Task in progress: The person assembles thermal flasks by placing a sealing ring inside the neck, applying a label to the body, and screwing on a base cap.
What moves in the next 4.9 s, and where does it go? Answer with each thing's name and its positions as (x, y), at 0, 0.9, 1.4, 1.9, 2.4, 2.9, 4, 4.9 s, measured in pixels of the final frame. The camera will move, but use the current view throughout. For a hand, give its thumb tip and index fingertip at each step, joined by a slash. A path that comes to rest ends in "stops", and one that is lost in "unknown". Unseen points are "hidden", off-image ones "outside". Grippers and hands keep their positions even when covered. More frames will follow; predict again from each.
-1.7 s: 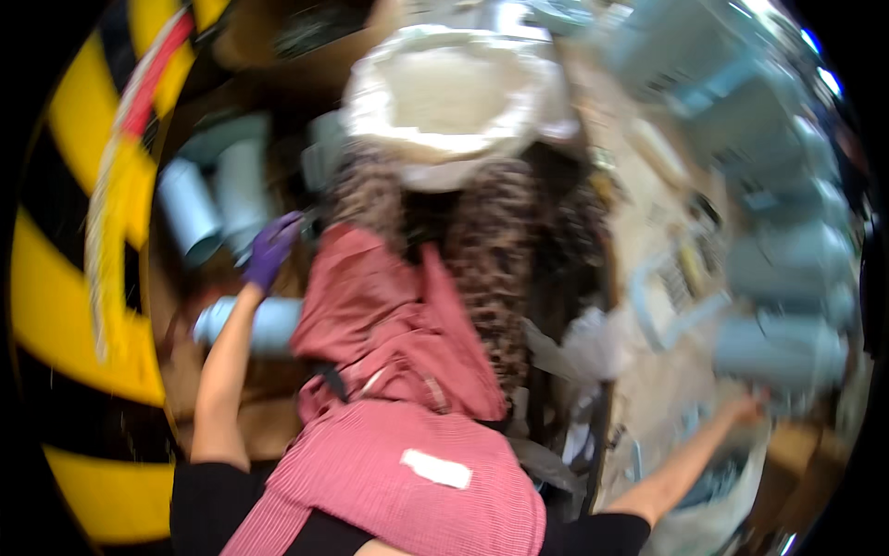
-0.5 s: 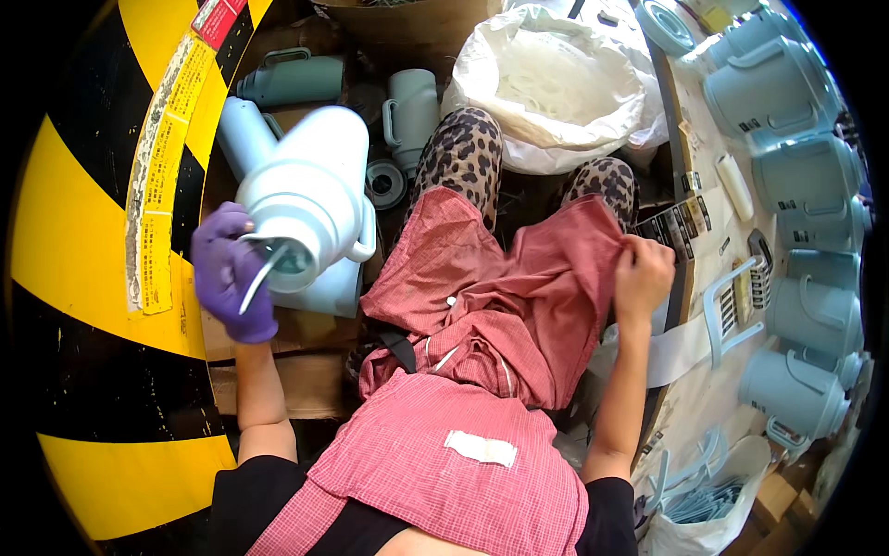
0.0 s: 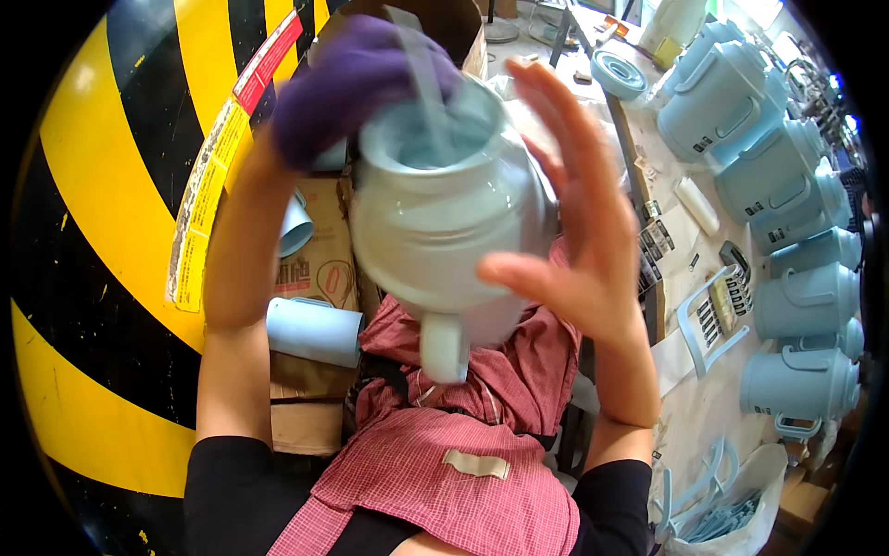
light blue flask body: (447, 215) (470, 198) (379, 1) (334, 82) (492, 224) (473, 244) (509, 287) (511, 300)
translucent sealing ring: hidden hidden hidden hidden hidden (473, 232) (509, 277) (520, 285)
left hand: (436, 110)/(473, 91) (488, 201)/(493, 97) outside (265, 119)/(223, 80) (468, 294)/(489, 198) (485, 247)/(486, 137) (526, 320)/(500, 250) (523, 330)/(506, 290)
right hand: (478, 264)/(528, 97) (481, 192)/(506, 175) (453, 294)/(462, 276) (445, 212)/(446, 197) (544, 164)/(543, 162) (505, 219)/(512, 254) (522, 305)/(527, 294) (537, 305)/(543, 294)

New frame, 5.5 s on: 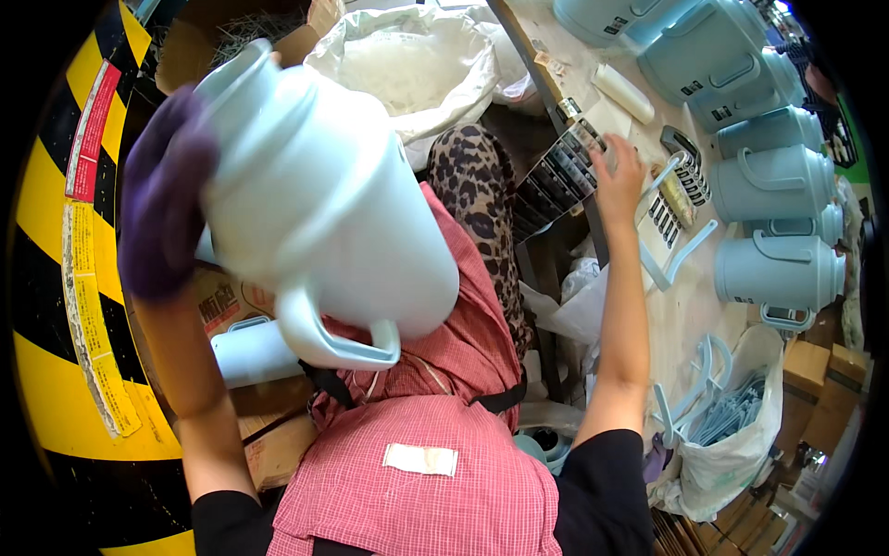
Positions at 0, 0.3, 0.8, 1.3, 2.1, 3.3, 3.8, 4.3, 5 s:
light blue flask body: (326, 208) (395, 220) (396, 218) (396, 218) (406, 214) (392, 212) (372, 226) (405, 248) (405, 248)
rectangular black and pink label: hidden hidden hidden hidden (426, 312) (386, 298) (421, 317) hidden hidden
light blue U-shaped carry handle: (653, 250) (653, 250) (653, 250) (653, 250) (653, 250) (679, 274) (698, 285) stops
yellowish wrapped weight: (674, 192) (674, 192) (674, 192) (674, 192) (674, 192) (674, 192) (674, 192) (653, 205) (668, 183)
white strip of narrow labels: (661, 222) (661, 222) (661, 222) (661, 222) (661, 222) (661, 222) (659, 237) (636, 251) (644, 244)
left hand: (236, 121)/(248, 103) (372, 83)/(387, 88) (304, 126)/(313, 116) (281, 217)/(291, 207) (416, 333)/(385, 279) (289, 148)/(298, 121) (323, 94)/(328, 91) (552, 197)/(562, 177) (593, 303)/(628, 269)
right hand: (597, 147)/(606, 136) (594, 154)/(603, 145) (594, 148)/(602, 145) (595, 145)/(603, 146) (434, 297)/(442, 270) (676, 298)/(684, 276) (604, 301)/(626, 269) (655, 226)/(669, 205) (667, 199)/(680, 174)

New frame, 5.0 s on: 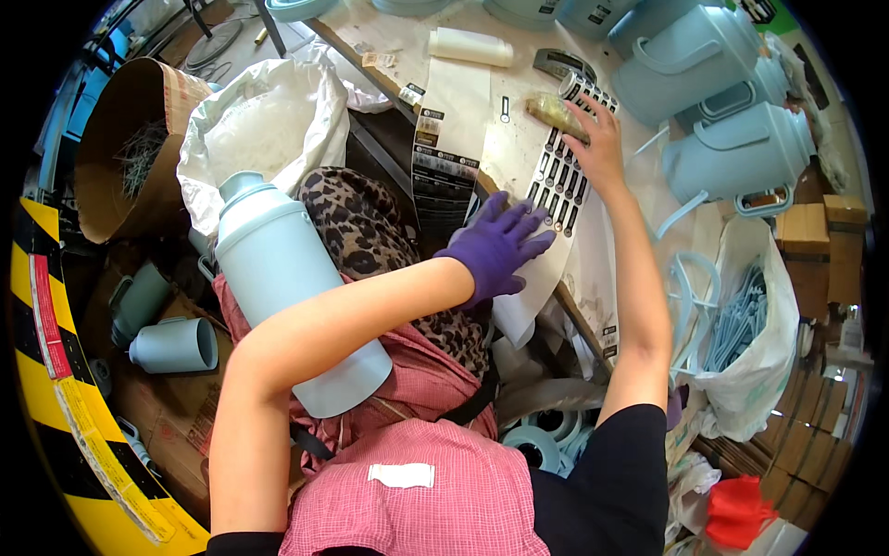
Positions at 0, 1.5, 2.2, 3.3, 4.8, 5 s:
light blue flask body: (289, 278) (307, 308) (303, 309) (300, 306) (291, 367) (271, 363)
narrow black label: hidden (388, 299) (284, 259) (280, 265) hidden hidden
left hand: (523, 281)/(547, 230) (217, 199)/(228, 190) (266, 266)/(260, 271) (254, 267)/(223, 229) (156, 365)/(150, 289) (121, 342)/(116, 303)
right hand: (569, 133)/(572, 101) (401, 308)/(404, 294) (299, 255)/(304, 251) (289, 251)/(287, 202) (554, 428)/(566, 424) (543, 461)/(544, 454)

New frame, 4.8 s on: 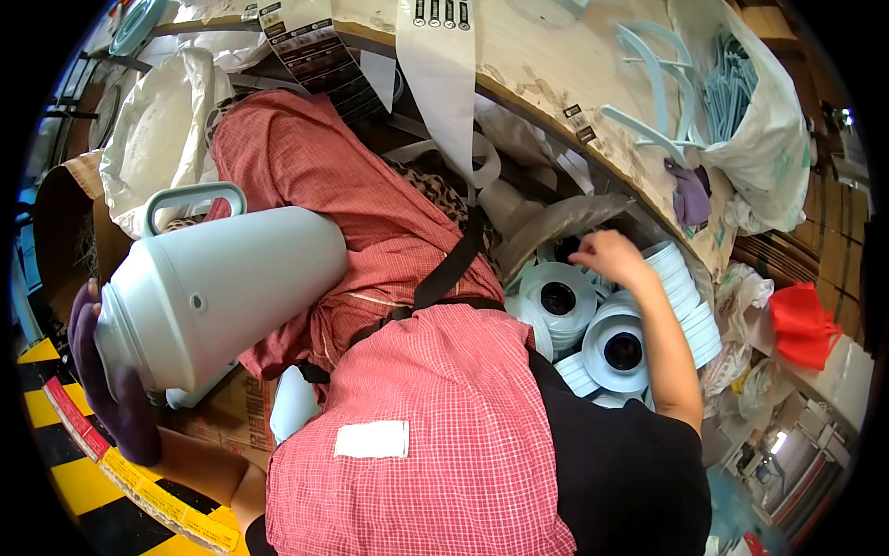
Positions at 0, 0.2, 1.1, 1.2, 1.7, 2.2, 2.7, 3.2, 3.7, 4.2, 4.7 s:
light blue flask body: (222, 295) (204, 297) (249, 226) (251, 233) (283, 223) (237, 241) (214, 227) (200, 212) (205, 300) (225, 333) (197, 361)
narrow black label: hidden hidden (207, 342) (210, 343) (247, 346) (225, 382) (192, 368) hidden hidden hidden hidden
round light blue base cap: (556, 297) (553, 305) (581, 295) (608, 264) (489, 30) (178, 123) (211, 103) (342, 35) hidden hidden hidden
light blue U-shaped carry handle: outside outside outside outside outside outside outside outside (534, 3) hidden (81, 192)
left hand: (114, 361)/(90, 301) (90, 364)/(73, 332) (155, 331)/(144, 306) (157, 323)/(150, 301) (182, 331)/(185, 310) (216, 330)/(199, 315) (167, 356)/(152, 330) (145, 415)/(99, 394) (128, 415)/(90, 333) (261, 414)/(208, 439) (265, 401)/(203, 427)
right hand: (572, 262)/(586, 254) (579, 306)/(578, 299) (614, 284)/(606, 280) (634, 264)/(624, 260) (626, 4)/outside (418, 213)/(344, 95) (418, 29)/outside (376, 68)/(359, 63) (595, 11)/(582, 1) (196, 74)/outside (169, 166)/(152, 94)

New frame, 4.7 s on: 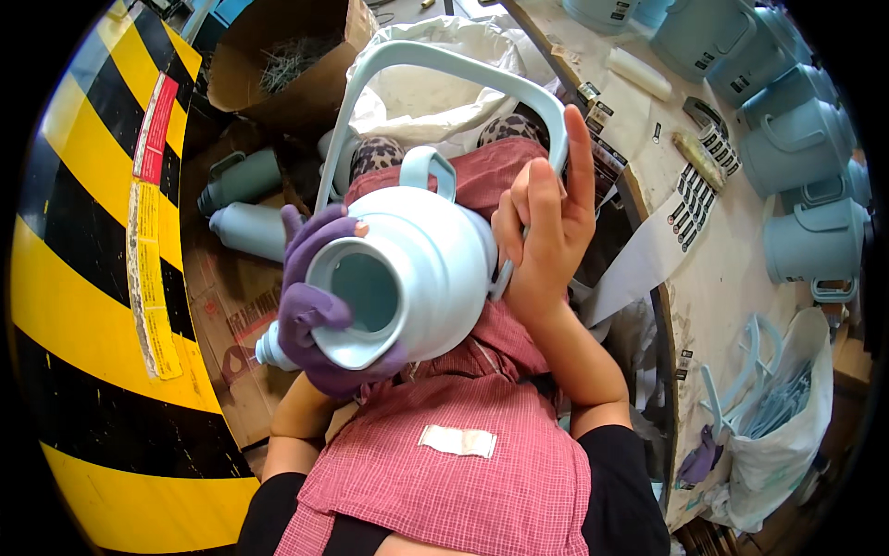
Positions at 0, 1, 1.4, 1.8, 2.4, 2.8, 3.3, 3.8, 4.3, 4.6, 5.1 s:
light blue flask body: (410, 275) (436, 340) (406, 192) (815, 213) (801, 212) stops
light blue flask body: (275, 347) (275, 347) (275, 347) (275, 347) (307, 339) (298, 316) (153, 273) (275, 329) (183, 35) (200, 15) (310, 223)
rectangular black and pink label: hidden hidden hidden (799, 271) (760, 245) stops
light blue U-shaped carry handle: (451, 63) (489, 145) outside (783, 187) (793, 164) stops
left hand: (421, 352)/(350, 314) (368, 304)/(410, 231) (337, 141)/(321, 93) (329, 222)/(328, 203) (247, 333)/(237, 337) (247, 318)/(247, 307) (213, 321)/(146, 226) (349, 335)/(336, 122) (213, 5)/outside (192, 21)/(157, 23) (280, 220)/(239, 191)
right hand: (548, 167)/(570, 107) (613, 297)/(635, 200) (459, 148)/(443, 141) (802, 299)/(808, 286) (790, 282)/(803, 285) (572, 220)/(563, 209) (271, 280)/(216, 206) (357, 314)/(334, 257) outside (461, 71)/(449, 66) (446, 98)/(442, 95)

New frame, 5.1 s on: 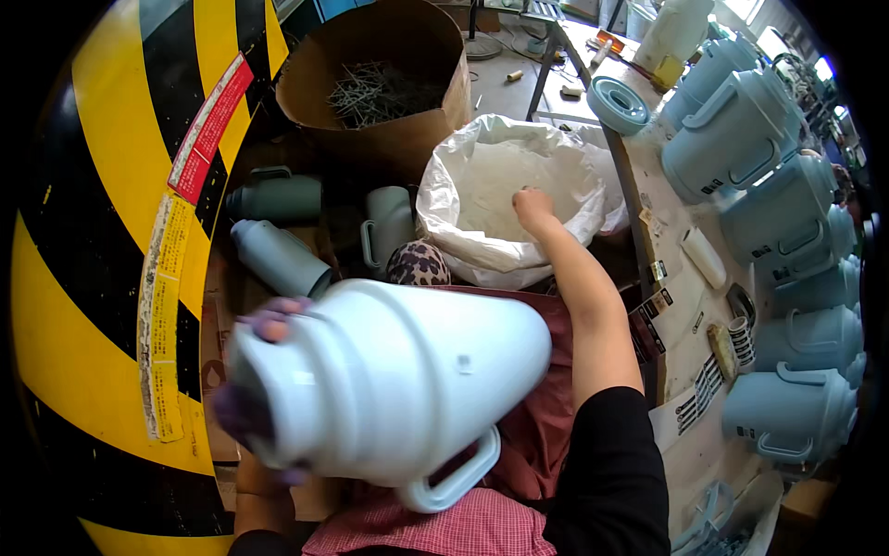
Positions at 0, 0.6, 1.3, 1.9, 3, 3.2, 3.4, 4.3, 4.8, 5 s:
light blue flask body: (389, 382) (487, 365) (487, 365) (498, 386) (503, 388) (493, 383) (440, 370) (490, 338) stops
translucent sealing ring: hidden (545, 185) (560, 170) (490, 373) (503, 392) (497, 395) hidden hidden hidden hidden
rectangular black and pink label: hidden hidden hidden hidden hidden hidden hidden (587, 398) (496, 429) (495, 424)
left hand: (370, 393)/(320, 331) (453, 305)/(481, 256) (491, 179)/(508, 131) (481, 404)/(464, 379) (517, 440)/(495, 401) (500, 439)/(470, 408) (451, 445)/(412, 392) (475, 466)/(482, 387) (467, 447)/(488, 411) (465, 440)/(488, 424)
right hand: (515, 207)/(511, 201) (562, 195)/(552, 172) (577, 170)/(567, 166) (527, 373)/(505, 348) (505, 423)/(515, 412) (543, 407)/(535, 393) (651, 308)/(657, 294) (605, 395)/(612, 389) (516, 419)/(529, 405) (509, 415)/(525, 404)

